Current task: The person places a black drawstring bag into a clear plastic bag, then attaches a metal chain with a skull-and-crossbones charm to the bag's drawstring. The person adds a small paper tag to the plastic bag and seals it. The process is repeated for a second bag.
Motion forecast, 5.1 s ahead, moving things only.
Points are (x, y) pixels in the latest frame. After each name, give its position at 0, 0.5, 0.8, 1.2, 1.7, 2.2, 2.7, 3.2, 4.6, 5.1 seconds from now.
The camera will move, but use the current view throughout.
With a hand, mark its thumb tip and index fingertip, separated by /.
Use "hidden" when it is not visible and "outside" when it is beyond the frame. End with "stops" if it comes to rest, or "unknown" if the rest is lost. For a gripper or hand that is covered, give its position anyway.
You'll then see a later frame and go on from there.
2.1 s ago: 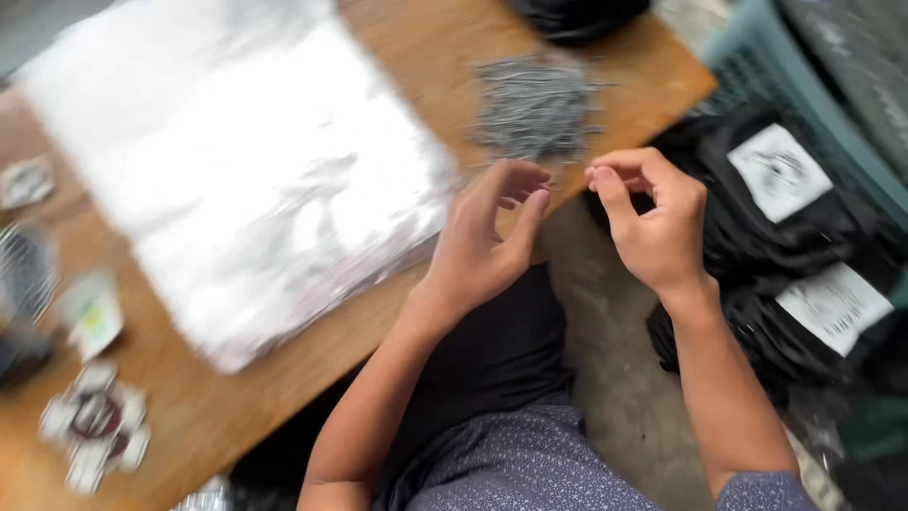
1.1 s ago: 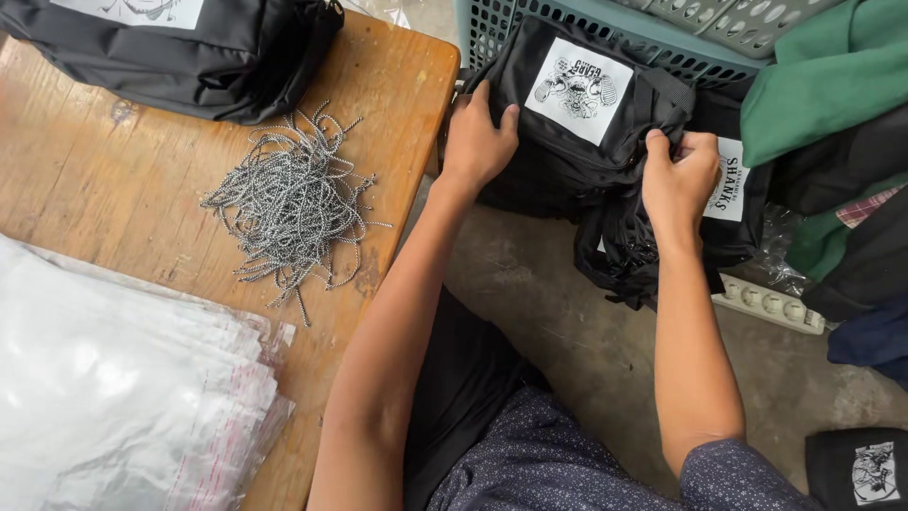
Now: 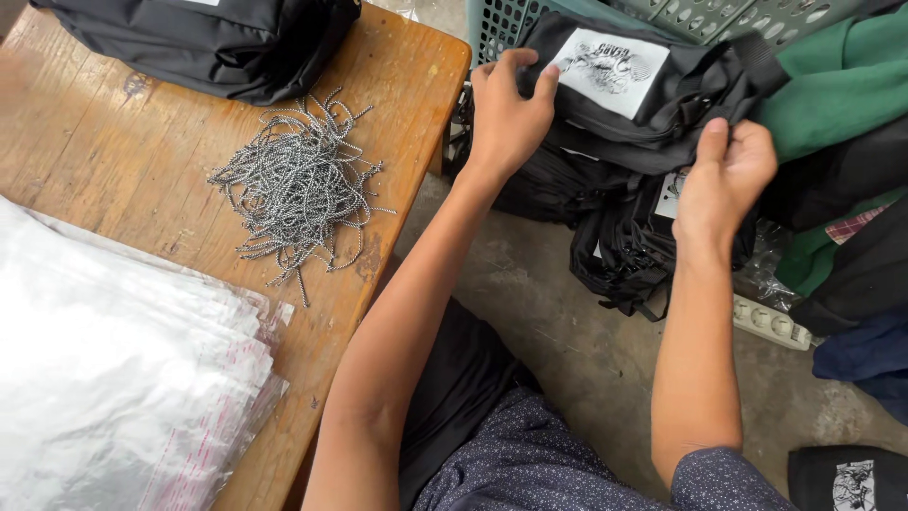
black pouch with white cartoon patch: (624, 85) (598, 89) (570, 67) (356, 121) outside outside outside outside outside outside
left hand: (553, 70)/(540, 59) (524, 88)/(512, 82) (533, 76)/(527, 26) (212, 222)/(168, 121) outside outside outside outside outside outside
right hand: (722, 122)/(718, 128) (684, 143)/(672, 160) (672, 133)/(703, 121) (527, 200)/(422, 253) outside outside outside outside outside outside/(15, 414)

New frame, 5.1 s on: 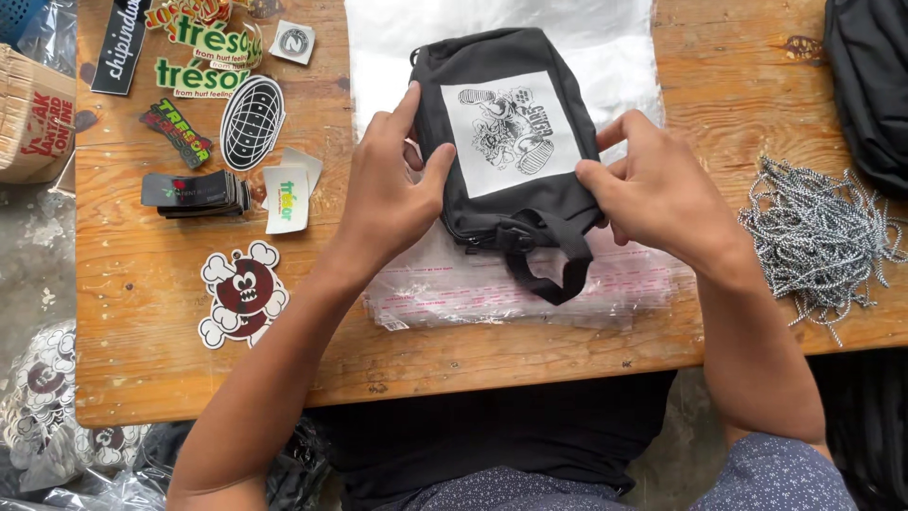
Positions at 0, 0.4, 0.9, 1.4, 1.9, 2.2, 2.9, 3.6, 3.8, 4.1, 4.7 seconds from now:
black-and-white chain-like cord: hidden hidden hidden hidden outside outside (559, 172) (157, 269) (227, 284) (315, 303) (548, 221)
skull-and-crossbones tag: (244, 284) (244, 284) (244, 284) (244, 284) (244, 284) (244, 284) (244, 284) (244, 284) (254, 288) (196, 299) (487, 165)
left hand: (447, 149)/(413, 83) (485, 127)/(475, 79) (795, 197)/(796, 177) (820, 214)/(821, 200) outside outside (475, 256)/(483, 273) (32, 340)/(82, 315) (26, 342)/(79, 318) (76, 300)/(68, 278) (510, 164)/(516, 156)
right hand: (585, 168)/(596, 161) (654, 128)/(664, 152) (846, 203)/(840, 201) (763, 226)/(774, 234) outside outside outside (227, 317)/(230, 251) (256, 321)/(260, 253) (230, 265)/(231, 255) (524, 116)/(537, 129)

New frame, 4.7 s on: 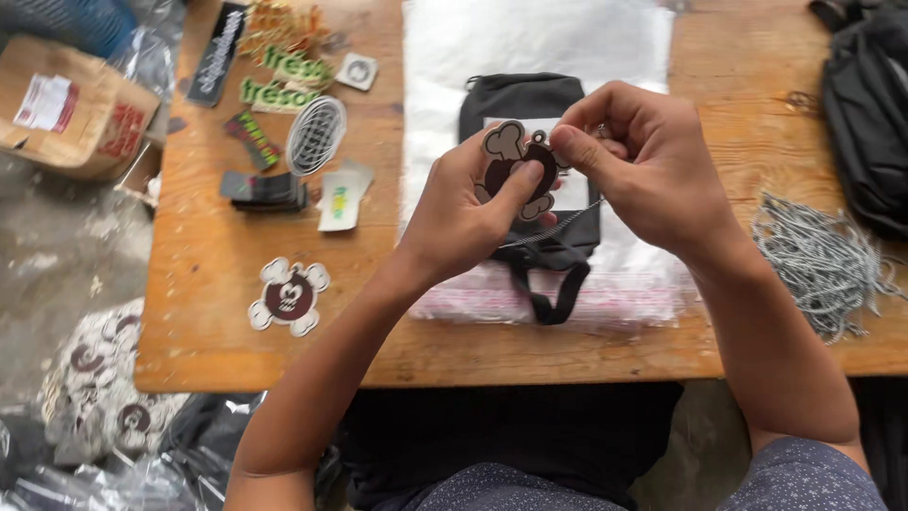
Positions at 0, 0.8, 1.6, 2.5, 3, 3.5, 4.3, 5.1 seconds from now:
black-and-white chain-like cord: (567, 220) (585, 200) (578, 213) (601, 215) (657, 147) (614, 168) (586, 177) (577, 177)
skull-and-crossbones tag: (519, 172) (568, 162) (575, 178) (584, 181) (587, 178) (617, 169) (625, 165) (586, 167)
left hand: (540, 168)/(544, 164) (558, 174)/(574, 163) (563, 195)/(571, 183) (549, 188)/(570, 180) (565, 197)/(569, 176) (551, 224)/(558, 220) (573, 195)/(548, 189) (543, 181)/(551, 185)
right hand: (552, 134)/(562, 145) (594, 156)/(598, 139) (592, 166)/(596, 175) (625, 143)/(630, 147) (709, 102)/(706, 113) (607, 193)/(611, 185) (580, 206)/(599, 192) (607, 171)/(622, 177)

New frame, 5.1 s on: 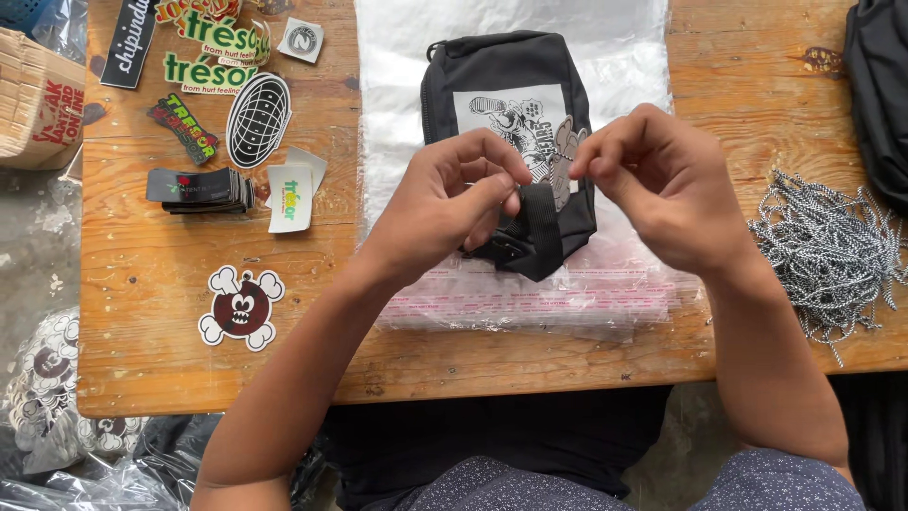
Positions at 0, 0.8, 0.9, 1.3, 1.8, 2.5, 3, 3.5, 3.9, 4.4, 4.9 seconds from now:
black-and-white chain-like cord: (553, 173) (549, 156) (553, 158) (587, 156) (637, 149) (576, 209) (546, 197) (544, 200) (550, 201) (547, 196) (543, 207)
skull-and-crossbones tag: (566, 159) (568, 177) (570, 177) (570, 167) (587, 178) (563, 222) (563, 226) (562, 229) (562, 224) (561, 229) (556, 217)
left hand: (512, 180)/(522, 185) (515, 156)/(517, 162) (516, 155)/(517, 161) (520, 162)/(522, 162) (525, 169)/(530, 173) (541, 182)/(543, 174) (539, 178)/(541, 175) (540, 182)/(523, 161) (544, 189)/(529, 165) (540, 189)/(532, 169) (549, 195)/(558, 188)
right hand: (590, 164)/(608, 172) (595, 133)/(576, 145) (599, 136)/(585, 146) (664, 120)/(642, 116) (730, 95)/(733, 73) (577, 176)/(585, 153) (557, 171)/(562, 161) (548, 180)/(549, 173) (573, 180)/(569, 179) (552, 183)/(569, 187) (556, 191)/(566, 188)

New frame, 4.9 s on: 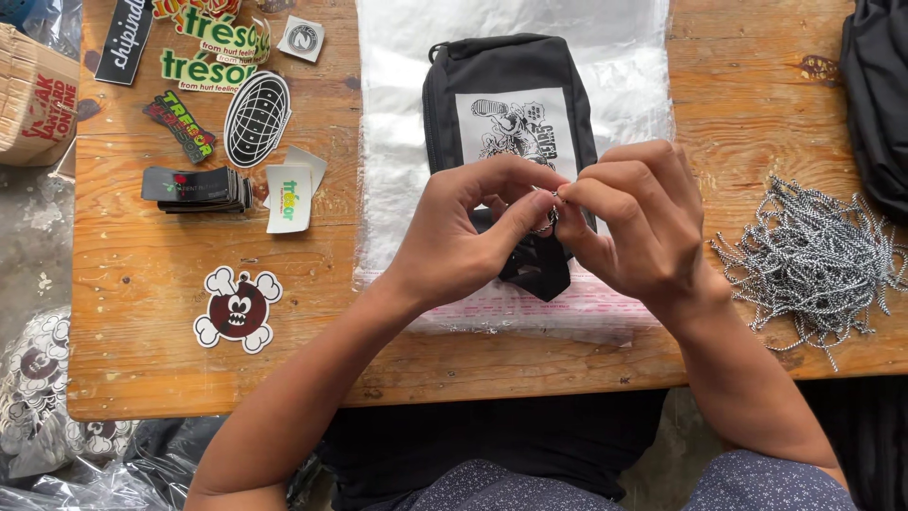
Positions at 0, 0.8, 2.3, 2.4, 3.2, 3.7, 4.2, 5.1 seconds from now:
black-and-white chain-like cord: (549, 210) (557, 213) (557, 201) (556, 201) (549, 210) (550, 190) (557, 192) (558, 186)
skull-and-crossbones tag: (562, 220) (554, 199) hidden hidden (557, 238) (567, 234) (576, 229) hidden
left hand: (555, 199)/(564, 191) (546, 208)/(538, 227) (548, 198)/(551, 207) (549, 199)/(550, 209) (541, 203)/(543, 204) (542, 185)/(543, 195) (547, 184)/(544, 196) (550, 200)/(541, 210)
right hand: (562, 194)/(572, 192) (567, 216)/(591, 217) (562, 186)/(570, 196) (569, 185)/(570, 198) (555, 189)/(556, 191) (554, 190)/(553, 185) (572, 179)/(578, 182) (576, 182)/(578, 178)

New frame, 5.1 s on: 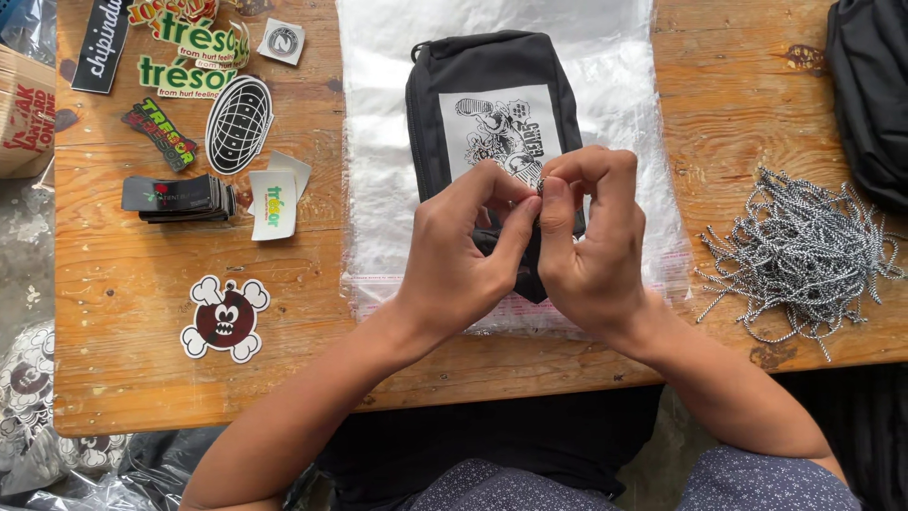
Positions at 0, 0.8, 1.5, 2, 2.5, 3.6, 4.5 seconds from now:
black-and-white chain-like cord: (541, 187) (539, 192) (537, 194) (536, 193) (532, 194) (516, 186) (517, 213)
skull-and-crossbones tag: hidden (558, 232) (553, 234) (542, 230) (545, 230) (551, 231) (593, 206)
left hand: (532, 202)/(524, 213) (518, 186)/(516, 196) (523, 192)/(528, 191) (527, 196)/(521, 204) (514, 193)/(510, 204) (504, 181)/(489, 187) (480, 207)/(469, 214)
right hand: (558, 183)/(560, 178) (558, 186)/(560, 187) (556, 191)/(563, 182) (548, 184)/(554, 181) (559, 186)/(555, 190) (567, 182)/(543, 161) (589, 233)/(593, 226)

